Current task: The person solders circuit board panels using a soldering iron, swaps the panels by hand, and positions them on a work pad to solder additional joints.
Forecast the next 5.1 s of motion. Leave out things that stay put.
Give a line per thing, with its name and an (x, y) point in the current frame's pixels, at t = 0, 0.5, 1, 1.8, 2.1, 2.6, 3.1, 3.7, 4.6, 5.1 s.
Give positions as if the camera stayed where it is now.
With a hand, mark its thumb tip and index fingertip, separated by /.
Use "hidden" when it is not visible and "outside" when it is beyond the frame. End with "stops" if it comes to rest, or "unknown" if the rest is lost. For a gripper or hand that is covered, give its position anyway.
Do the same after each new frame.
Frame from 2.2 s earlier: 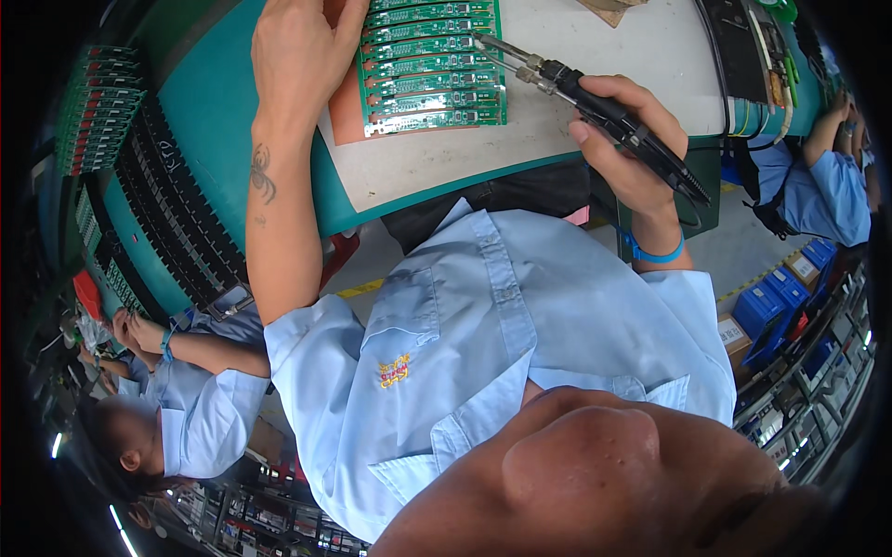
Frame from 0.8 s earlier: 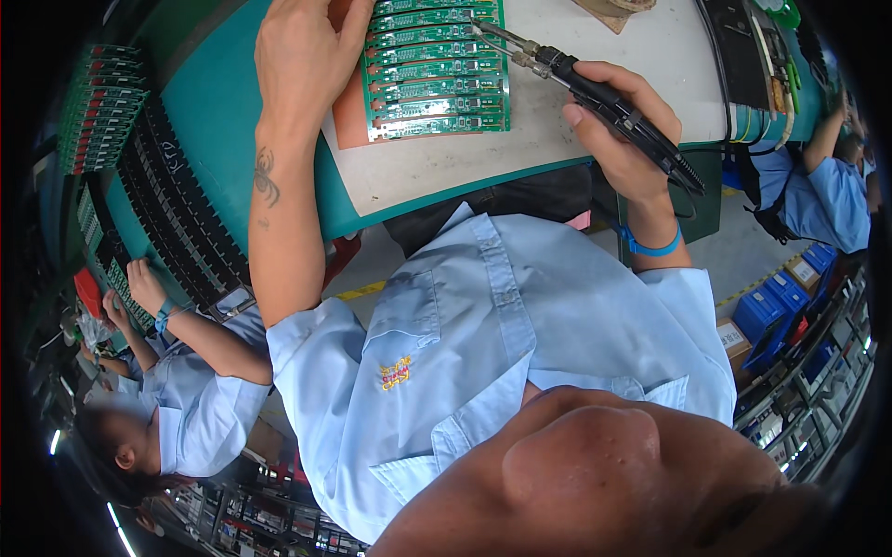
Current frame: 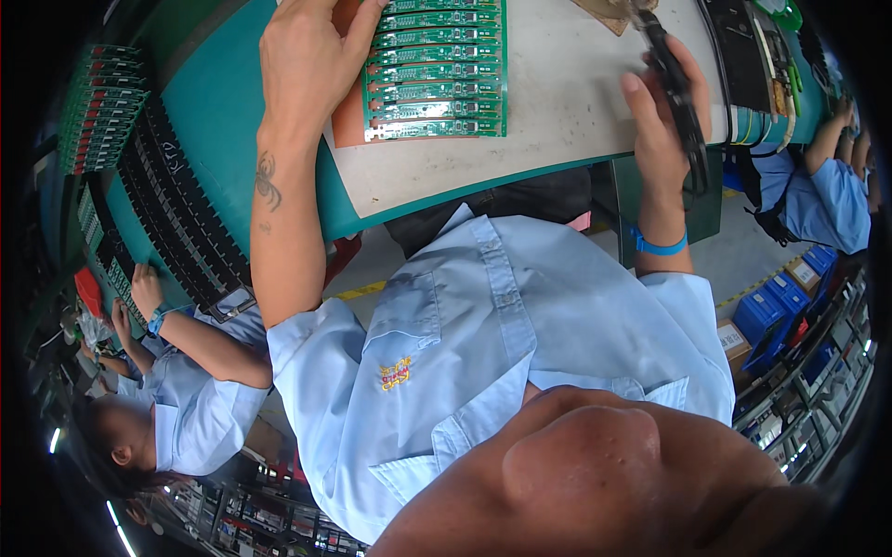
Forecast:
black soldering iron: (669, 77) (601, 98) (598, 96) (669, 86) (629, 103) (651, 93) (672, 84) (611, 93) (670, 78) (612, 82)
green circuit board panel: (435, 65) (440, 70) (442, 72) (442, 71) (447, 77) stops
left hand: (373, 8)/outside (382, 9)/outside (388, 7)/outside (391, 8)/outside stops
right hand: (623, 88)/(657, 53) (577, 121)/(591, 74) (573, 121)/(585, 72) (614, 93)/(644, 56) (602, 118)/(626, 76) unknown

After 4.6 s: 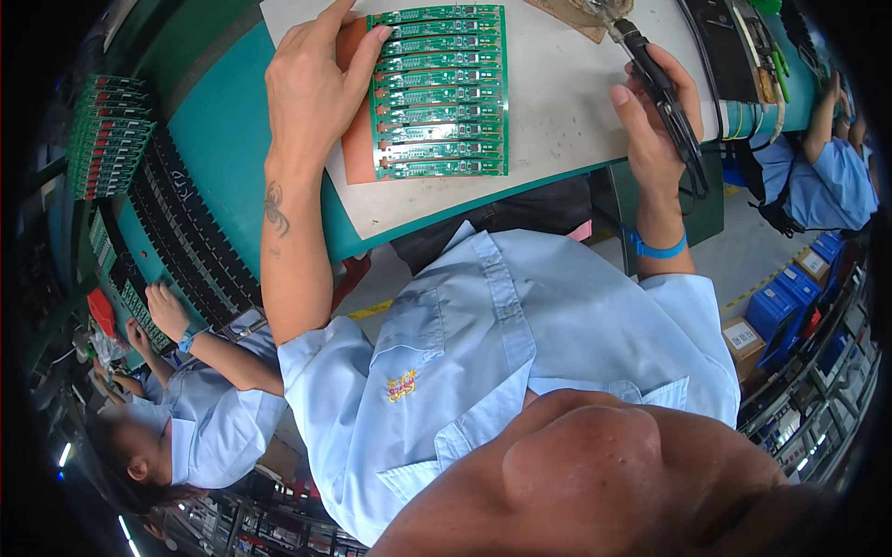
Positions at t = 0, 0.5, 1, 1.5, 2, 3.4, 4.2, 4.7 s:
black soldering iron: (652, 77) (592, 87) (585, 88) (593, 91) (653, 56) (666, 14) outside outside
green circuit board panel: (439, 92) (440, 92) (443, 93) (442, 94) (437, 87) (109, 158) hidden hidden
orange work pad with metal back: (418, 97) (418, 97) (418, 97) (418, 97) (418, 97) (418, 97) (418, 97) (418, 63)
left hand: (381, 42)/(360, 6) (383, 41)/(362, 4) (385, 38)/(361, 3) (391, 34)/(365, 1) (383, 26)/(373, 11) (119, 67)/(101, 72) (112, 106)/(111, 105) (93, 130)/(91, 129)
right hand: (609, 89)/(633, 51) (563, 110)/(572, 62) (559, 111)/(570, 64) (567, 110)/(579, 64) (623, 68)/(657, 38) (666, 28)/(672, 9) outside (356, 60)/outside

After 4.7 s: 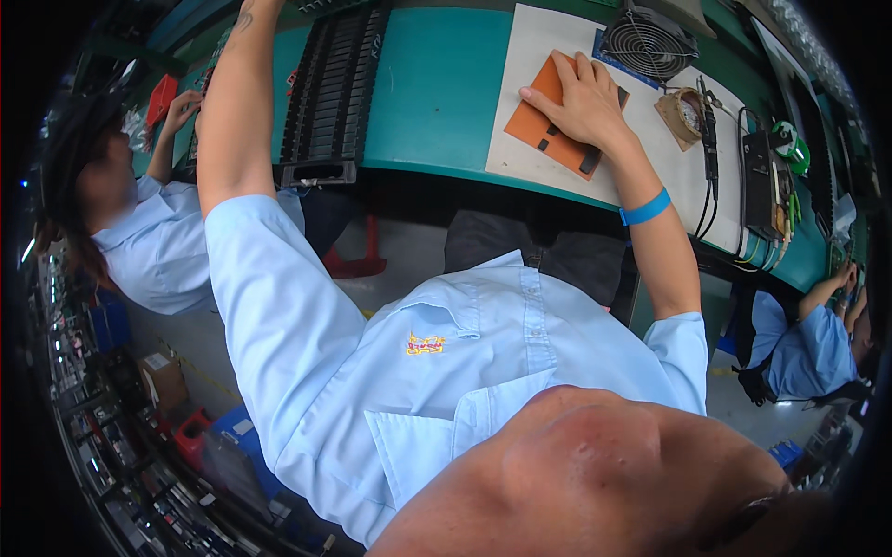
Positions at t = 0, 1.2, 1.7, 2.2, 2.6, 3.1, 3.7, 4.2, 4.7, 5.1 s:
green circuit board panel: hidden (532, 63) (547, 121) (571, 130) (572, 128) (567, 97) (607, 65) (602, 131) (595, 158) (601, 151)
orange work pad with metal back: (564, 117) (684, 140) (592, 111) (617, 122) (618, 124) (617, 96) (666, 101) (602, 153) (594, 185) (592, 175)
left hand: outside (478, 57)/(479, 50) (530, 102)/(532, 94) (552, 91)/(551, 83) (554, 86)/(553, 79) (588, 103)/(565, 79) (614, 105)/(600, 77) (575, 54)/(591, 79) (586, 152)/(587, 119) (587, 162)/(590, 119)
right hand: (524, 91)/(553, 53) (689, 190)/(698, 157) (613, 110)/(627, 83) (622, 104)/(635, 83) (624, 103)/(638, 81) (636, 106)/(658, 87) (675, 124)/(687, 109) (624, 165)/(616, 146) (606, 233)/(601, 197) (590, 231)/(596, 195)

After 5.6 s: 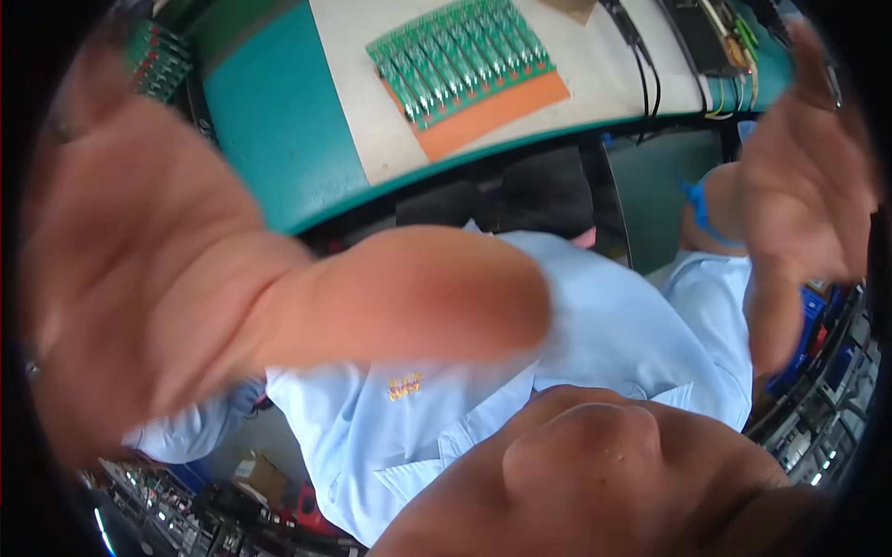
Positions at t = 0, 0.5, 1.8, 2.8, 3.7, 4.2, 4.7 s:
black soldering iron: (619, 17) (619, 17) (619, 17) (626, 58) (608, 56) (599, 52) (603, 48)
green circuit board panel: (460, 58) (460, 58) (460, 58) (457, 60) (442, 69) (440, 71) hidden

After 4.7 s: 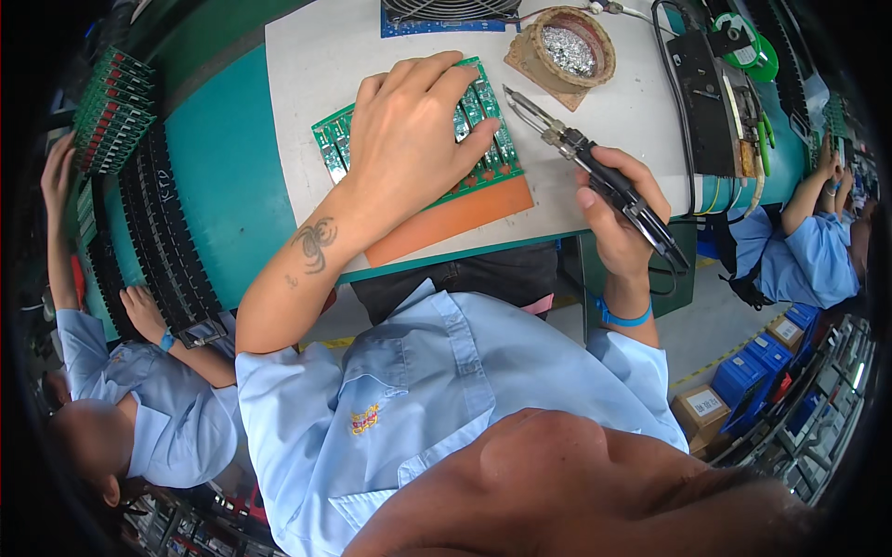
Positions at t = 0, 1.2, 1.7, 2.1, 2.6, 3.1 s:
black soldering iron: (596, 170) (575, 176) (579, 176) (573, 173) (633, 143) (566, 182)
right hand: (573, 196)/(585, 149) (555, 202)/(560, 155) (558, 206)/(565, 159) (554, 201)/(559, 154) (582, 167)/(606, 124) (548, 210)/(553, 163)

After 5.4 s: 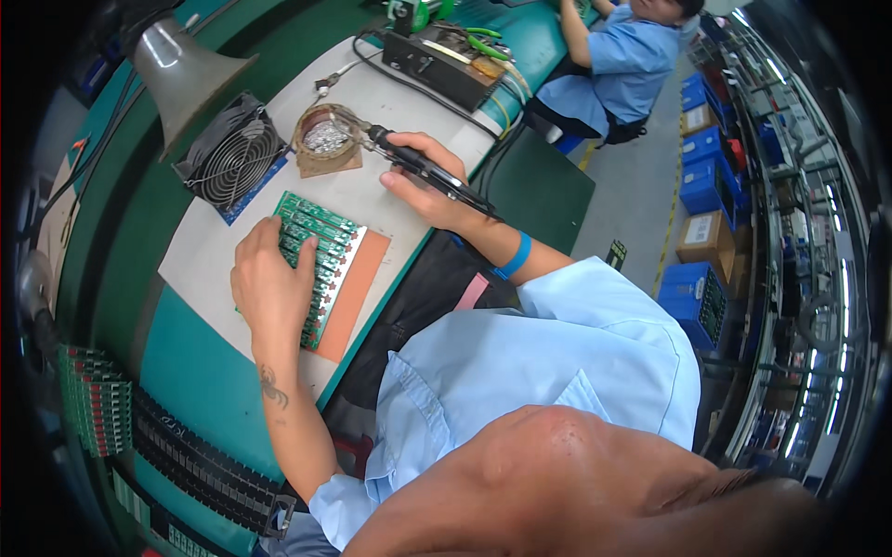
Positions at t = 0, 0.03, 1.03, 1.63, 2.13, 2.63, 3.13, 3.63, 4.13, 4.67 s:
black soldering iron: (411, 159) (411, 159) (396, 217) (384, 226) (398, 216) (401, 182) (383, 230) (378, 229) (384, 225) (378, 237)
green circuit board panel: (309, 265) (311, 264) (299, 279) stops
left hand: (302, 245)/(274, 226) (301, 246)/(273, 227) (302, 256)/(274, 234) (304, 256)/(276, 234) (302, 256)/(275, 234) (303, 253)/(275, 231) (303, 265)/(275, 244) (303, 264)/(275, 242) (305, 265)/(275, 243) (297, 274)/(269, 253)
right hand: (386, 181)/(387, 141) (385, 182)/(386, 142) (400, 241)/(378, 210) (389, 251)/(358, 226) (405, 240)/(376, 209) (404, 217)/(386, 172) (392, 255)/(360, 226) (386, 253)/(355, 228) (392, 252)/(360, 223) (390, 262)/(355, 236)

